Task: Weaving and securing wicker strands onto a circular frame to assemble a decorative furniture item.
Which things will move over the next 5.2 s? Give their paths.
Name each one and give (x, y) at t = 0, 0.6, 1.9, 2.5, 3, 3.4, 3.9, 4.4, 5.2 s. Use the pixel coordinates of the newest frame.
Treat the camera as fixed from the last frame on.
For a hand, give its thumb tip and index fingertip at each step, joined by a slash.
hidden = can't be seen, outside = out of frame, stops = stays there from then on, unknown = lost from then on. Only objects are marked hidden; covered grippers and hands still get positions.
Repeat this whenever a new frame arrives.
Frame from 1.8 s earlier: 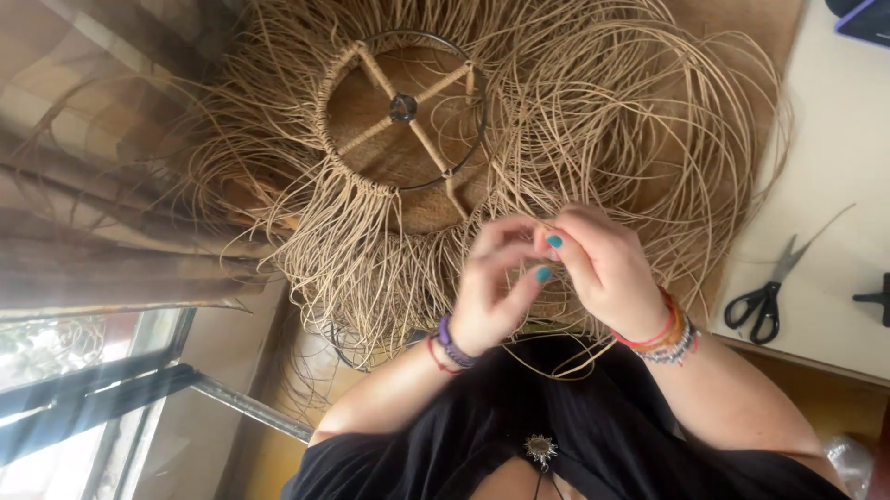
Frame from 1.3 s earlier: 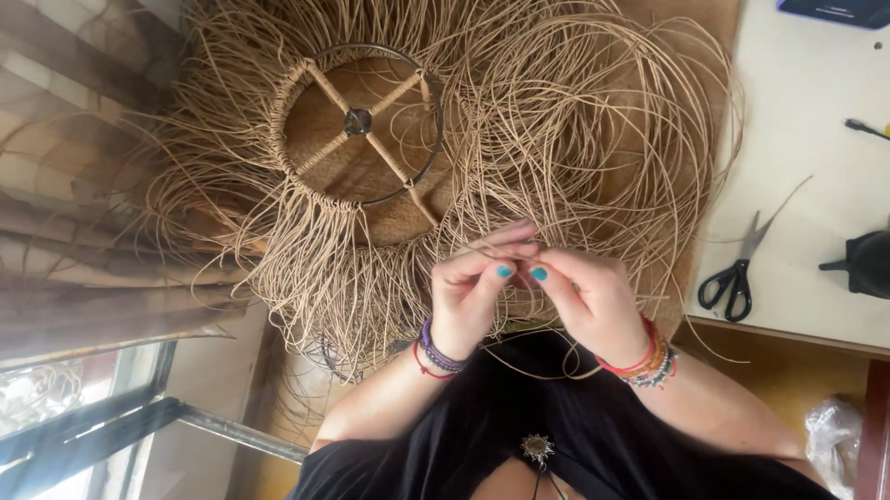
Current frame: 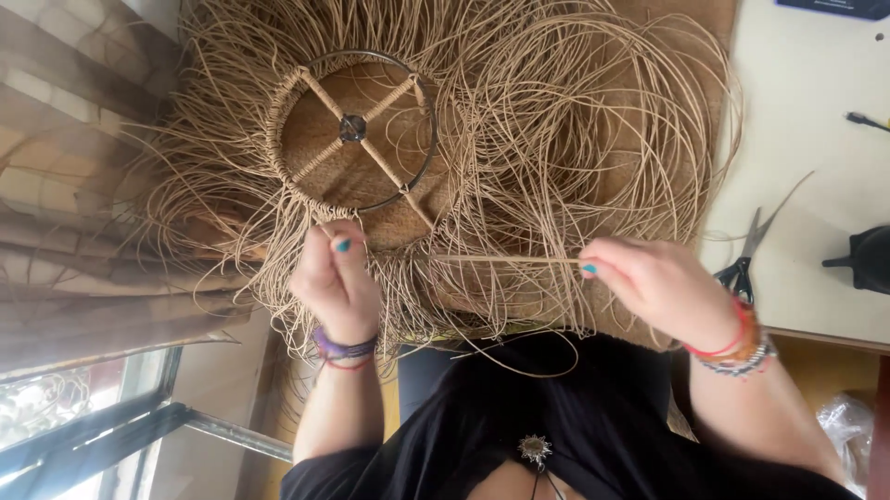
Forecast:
tan wicker strand: (466, 258) (539, 273) (479, 229) (458, 240) (483, 252) (485, 255) (485, 243) (474, 256) (471, 254)
left hand: (338, 240)/(359, 238) (533, 301)/(540, 247) (400, 253)/(414, 257) (403, 256)/(422, 266) (422, 283)/(436, 287) (421, 290)/(433, 291) (394, 280)/(408, 287) (399, 274)/(416, 279) (389, 279)/(405, 279)
right hand: (591, 267)/(584, 268) (557, 284)/(538, 279) (566, 232)/(553, 227) (532, 245)/(521, 261) (544, 221)/(532, 237) (552, 205)/(542, 230) (582, 204)/(569, 192) (551, 241)/(536, 240) (552, 241)/(545, 238)

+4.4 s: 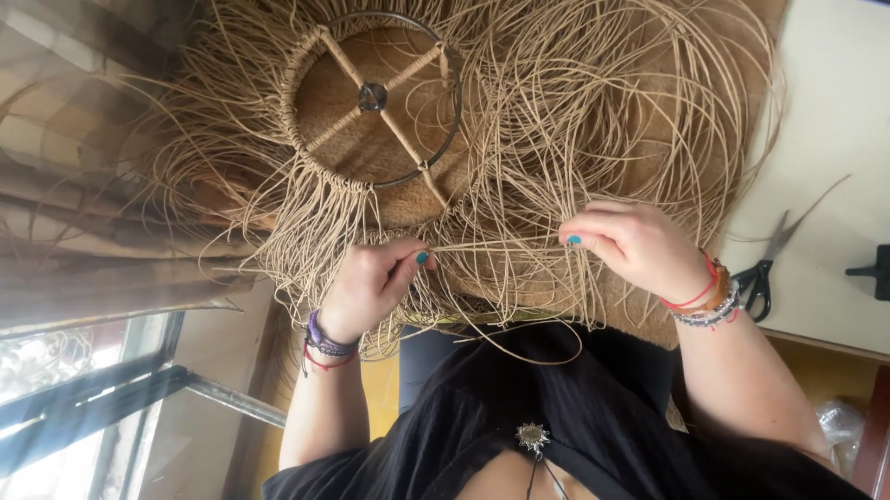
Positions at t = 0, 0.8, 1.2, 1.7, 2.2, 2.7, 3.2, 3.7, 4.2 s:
tan wicker strand: (495, 243) (491, 241) (470, 277) (389, 186) (430, 225) (413, 126) (423, 162) (437, 146) (440, 173)
left hand: (416, 257)/(433, 263) (406, 262)/(422, 262) (390, 339)/(452, 336) (390, 183)/(378, 164) (473, 295)/(483, 288) (433, 138)/(441, 131) (401, 99)/(411, 105) (451, 134)/(457, 136) (492, 53)/(479, 62)
right hand: (576, 232)/(560, 231) (573, 232)/(566, 229) (558, 199)/(531, 208) (392, 167)/(394, 166) (443, 221)/(417, 213) (453, 197)/(445, 187) (451, 202)/(433, 192) (454, 203)/(445, 183) (455, 204)/(451, 182)

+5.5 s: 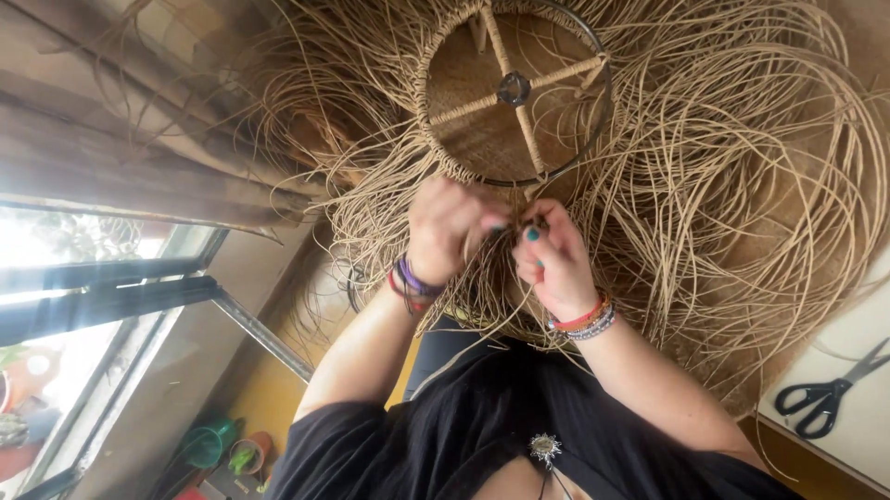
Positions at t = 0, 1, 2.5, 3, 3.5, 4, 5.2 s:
tan wicker strand: (515, 222) (497, 185) (466, 191) (466, 186) hidden hidden hidden
left hand: (512, 228)/(504, 217) (467, 93)/(474, 131) (470, 205)/(464, 205) (485, 185)/(425, 134) (415, 191)/(407, 142) (575, 232)/(602, 215) (620, 330)/(630, 342)
right hand: (531, 230)/(521, 224) (518, 234)/(520, 244) (485, 186)/(480, 168) (485, 184)/(479, 170) (486, 182)/(484, 169) (597, 313)/(591, 286) outside

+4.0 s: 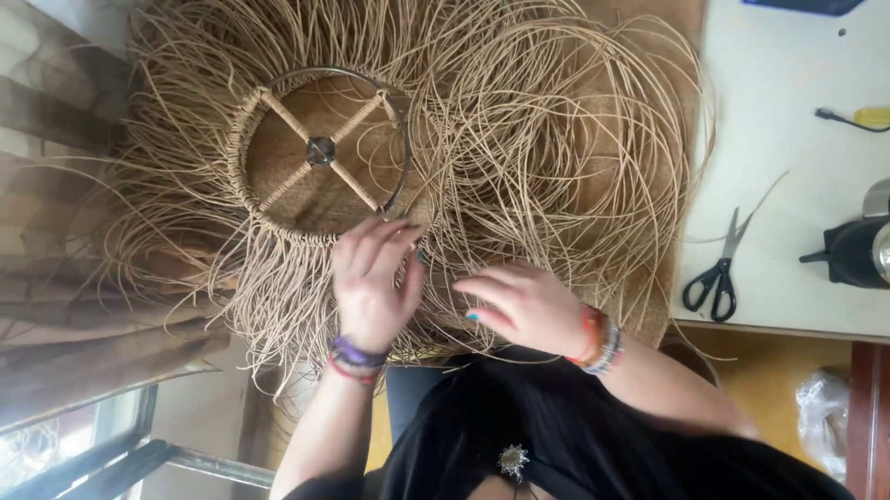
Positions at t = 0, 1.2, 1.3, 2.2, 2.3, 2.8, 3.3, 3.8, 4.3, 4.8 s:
tan wicker strand: hidden (618, 255) (595, 287) (521, 317) (532, 333) (509, 317) (500, 317) (485, 322) (481, 295) (448, 315)
left hand: (416, 250)/(426, 228) (486, 317)/(502, 321) (479, 338)/(496, 337) (531, 309)/(534, 299) (535, 316)/(537, 302) (524, 319)/(499, 321) (488, 339)/(491, 340) (489, 338)/(491, 340) (407, 327)/(410, 326) (391, 336)/(380, 325)
right hand: (473, 308)/(459, 287) (659, 154)/(615, 127) (625, 172)/(576, 164) (514, 304)/(492, 279) (511, 309)/(497, 292) (532, 310)/(518, 324) (517, 284)/(495, 286) (509, 300)/(473, 300) (559, 254)/(538, 252) (524, 277)/(511, 282)

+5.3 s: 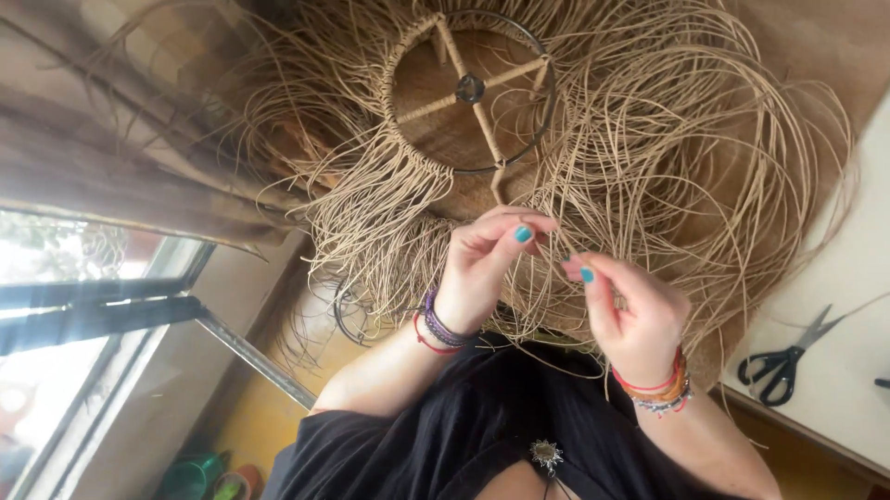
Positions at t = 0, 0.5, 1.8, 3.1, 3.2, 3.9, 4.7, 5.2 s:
tan wicker strand: (556, 247) (552, 274) (518, 249) (471, 177) (473, 180) (511, 180) (478, 220) (470, 193)
left hand: (528, 225)/(551, 224) (489, 212)/(508, 220) (434, 262)/(439, 265) (474, 180)/(470, 160) (475, 185)/(470, 178) (514, 152)/(514, 150) (355, 299)/(332, 270) (460, 183)/(450, 180)
right hand: (598, 265)/(581, 261) (595, 284)/(571, 276) (602, 247)/(594, 243) (476, 160)/(482, 164) (485, 173)/(486, 147) (520, 202)/(522, 183) (488, 219)/(471, 222) (485, 206)/(481, 212)

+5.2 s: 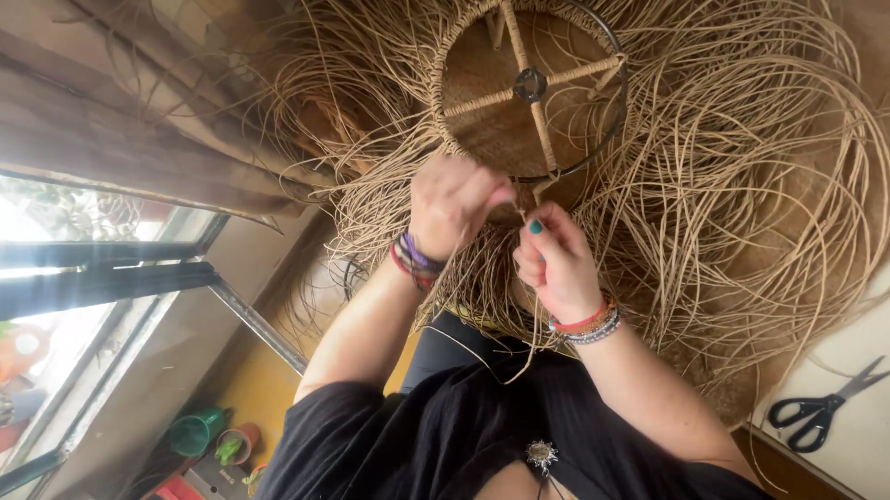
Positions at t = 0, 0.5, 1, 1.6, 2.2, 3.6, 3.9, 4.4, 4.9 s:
tan wicker strand: (520, 208) (519, 178) (513, 180) (496, 225) (460, 211) hidden hidden hidden hidden
tan wicker strand: hidden hidden hidden hidden hidden (631, 334) (653, 321) (710, 303) (598, 340)
left hand: (512, 198)/(500, 191) (512, 99)/(514, 124) (473, 72)/(479, 112) (471, 240)/(485, 267) (435, 251)/(455, 250) (451, 285)/(438, 284) (654, 340)/(655, 332) (629, 391)/(643, 383) (590, 371)/(596, 357)
right hand: (533, 223)/(528, 229) (530, 220)/(532, 230) (526, 226)/(528, 235) (510, 265)/(505, 255) (499, 181)/(490, 157) outside/(860, 287) (692, 322)/(666, 317) (780, 304)/(747, 289) (613, 341)/(605, 329)

